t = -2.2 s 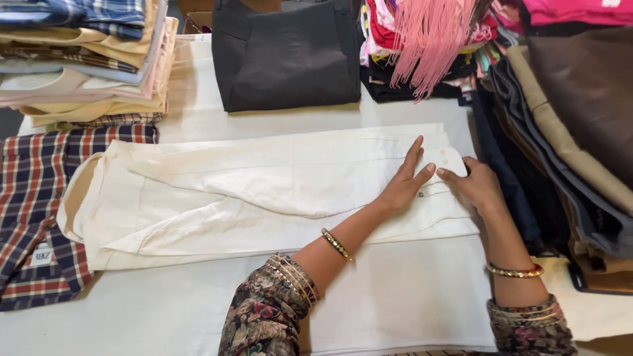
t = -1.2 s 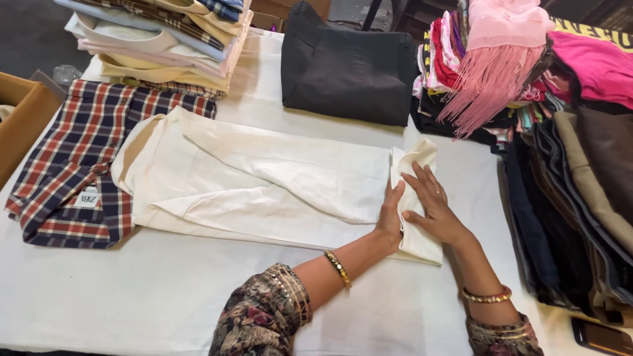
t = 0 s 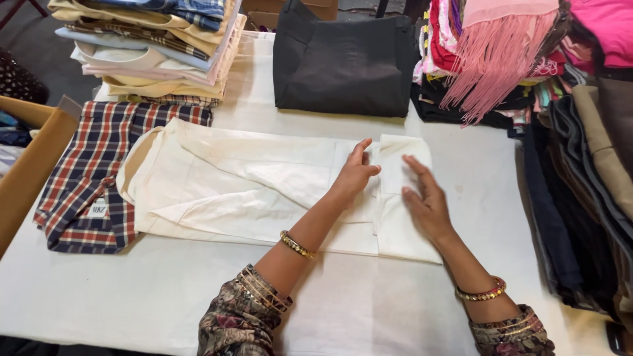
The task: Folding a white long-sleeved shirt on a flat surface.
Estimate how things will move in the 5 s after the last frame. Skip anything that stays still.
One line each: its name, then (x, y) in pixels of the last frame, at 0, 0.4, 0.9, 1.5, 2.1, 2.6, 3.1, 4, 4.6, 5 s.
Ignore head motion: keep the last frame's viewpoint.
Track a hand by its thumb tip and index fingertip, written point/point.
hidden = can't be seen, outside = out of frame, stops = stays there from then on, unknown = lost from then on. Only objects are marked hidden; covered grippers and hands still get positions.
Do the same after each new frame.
white long-sleeved shirt: (280, 190) (278, 188) (271, 188) (271, 187) (270, 186) (264, 192) (240, 185) (234, 178) (222, 178) (234, 154)
left hand: (378, 167)/(370, 140) (396, 177)/(386, 163) (363, 179)/(356, 151) (379, 180)/(378, 155) (359, 182)/(360, 172) (350, 173)/(354, 172) (264, 201)/(237, 167) (185, 200)/(168, 169) (159, 198)/(133, 186) (172, 186)/(176, 180)
right hand: (400, 193)/(406, 159) (399, 186)/(405, 156) (359, 192)/(365, 163) (380, 196)/(387, 163) (386, 186)/(407, 154) (393, 191)/(399, 139) (293, 191)/(276, 172) (214, 111)/(223, 107) (187, 132)/(199, 116) (246, 117)/(240, 78)

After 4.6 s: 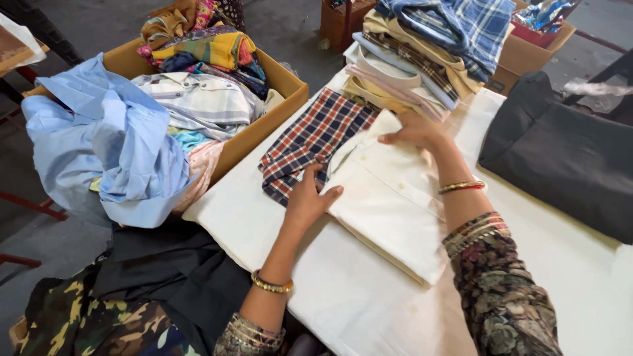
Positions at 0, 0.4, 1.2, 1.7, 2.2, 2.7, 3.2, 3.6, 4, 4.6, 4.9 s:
white long-sleeved shirt: (391, 196) (459, 192) (529, 298) (506, 278) (509, 282) (512, 281) (531, 285) (516, 287) (516, 289) (506, 292) (508, 288)
left hand: (342, 189)/(319, 167) (385, 193)/(379, 186) (435, 306)/(466, 322) (481, 202)/(481, 178) (465, 217)/(463, 190) (457, 250)/(449, 241) (478, 259)/(470, 217) (464, 261)/(462, 217) (476, 235)/(487, 205) (525, 259)/(532, 220) (499, 264)/(514, 237)
right hand: (381, 142)/(390, 131) (505, 169)/(516, 131) outside (591, 239)/(609, 227) (597, 282)/(614, 262) (582, 321)/(600, 296) (611, 325)/(623, 297) (581, 332)/(584, 306) (593, 326)/(616, 300) (527, 263)/(549, 232) (545, 289)/(560, 257)

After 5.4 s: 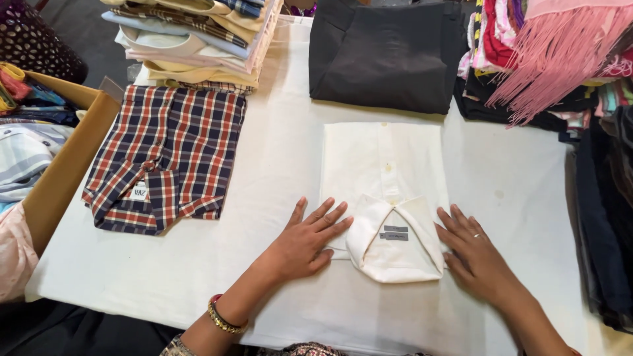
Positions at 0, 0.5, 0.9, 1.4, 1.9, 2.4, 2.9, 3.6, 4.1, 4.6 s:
white long-sleeved shirt: (384, 198) (384, 195) (384, 194) (387, 203) (391, 206) (391, 210) (385, 208) (386, 206) (383, 206) (380, 209)
left hand: (331, 249)/(352, 216) (332, 236)/(348, 211) (331, 235)/(346, 211) (339, 228)/(346, 201) (421, 176)/(424, 142) (414, 186)/(420, 151) (325, 141)/(334, 126) (328, 129)/(331, 126) (324, 127)/(327, 121) (354, 123)/(360, 108)
right hand: (446, 253)/(435, 223) (457, 249)/(437, 231) (452, 240)/(444, 230) (473, 231)/(458, 217) (444, 128)/(444, 120) (426, 137)/(433, 111) (395, 158)/(404, 129) (397, 156)/(406, 129) (399, 157)/(406, 130) (380, 162)/(385, 129)

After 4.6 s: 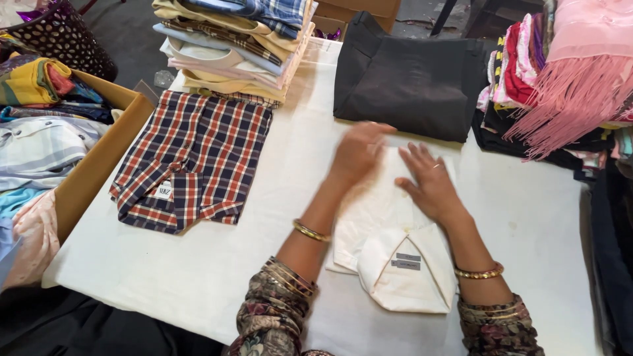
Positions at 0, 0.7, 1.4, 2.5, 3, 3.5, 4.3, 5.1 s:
white long-sleeved shirt: (396, 225) (397, 218) (404, 216) (357, 209) (363, 213) (396, 227) (398, 224) (393, 226)
left hand: (376, 140)/(383, 127) (371, 191)/(365, 157) (350, 215)/(344, 174) (412, 263)/(426, 250) (326, 184)/(309, 155) (339, 179)/(335, 165) (330, 193)/(338, 186) (332, 211)/(338, 203)
right hand: (398, 179)/(405, 148) (440, 216)/(449, 188) (454, 244)/(467, 215) (429, 172)/(418, 139) (410, 225)/(431, 185) (455, 203)/(463, 178) (464, 217)/(466, 185) (437, 235)/(446, 191)

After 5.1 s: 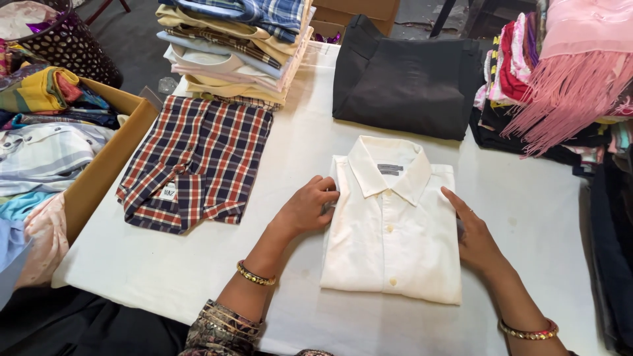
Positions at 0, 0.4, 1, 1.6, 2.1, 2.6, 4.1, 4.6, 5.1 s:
left hand: (332, 208)/(338, 201) (334, 209)/(337, 207) (341, 209)/(341, 203) (335, 181)/(337, 170) (339, 158)/(339, 144) (356, 158)/(351, 141) (347, 158)/(342, 175) (354, 162)/(345, 164) (347, 170)/(341, 146)
right hand: (435, 231)/(444, 188) (430, 239)/(438, 194) (437, 223)/(434, 192) (457, 217)/(445, 199) (453, 198)/(452, 181) (460, 173)/(447, 167) (455, 176)/(450, 176) (454, 178)/(451, 178) (447, 188)/(451, 168)

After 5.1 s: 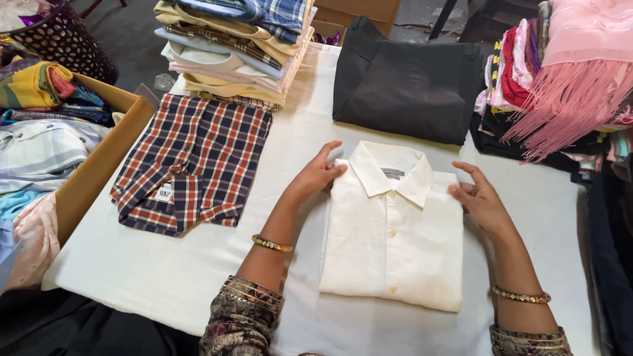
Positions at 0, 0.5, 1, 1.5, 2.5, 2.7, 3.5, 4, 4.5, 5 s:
white long-sleeved shirt: (394, 229) (394, 224) (393, 225) (391, 226) (385, 260) stops
left hand: (347, 168)/(341, 144) (343, 170)/(329, 159) (358, 190)/(358, 175) (362, 200)/(358, 181) (367, 224)/(368, 182) (364, 218)/(372, 182) (364, 219)/(393, 197) (379, 223)/(385, 194) (378, 204)/(380, 201) (378, 212)/(384, 206)
right hand: (447, 188)/(451, 167) (461, 201)/(465, 178) (438, 217)/(444, 188) (437, 220)/(455, 186) (411, 232)/(409, 199) (421, 221)/(413, 196) (408, 217)/(402, 203) (402, 216)/(407, 211) (402, 209)/(402, 200) (391, 220)/(394, 204)

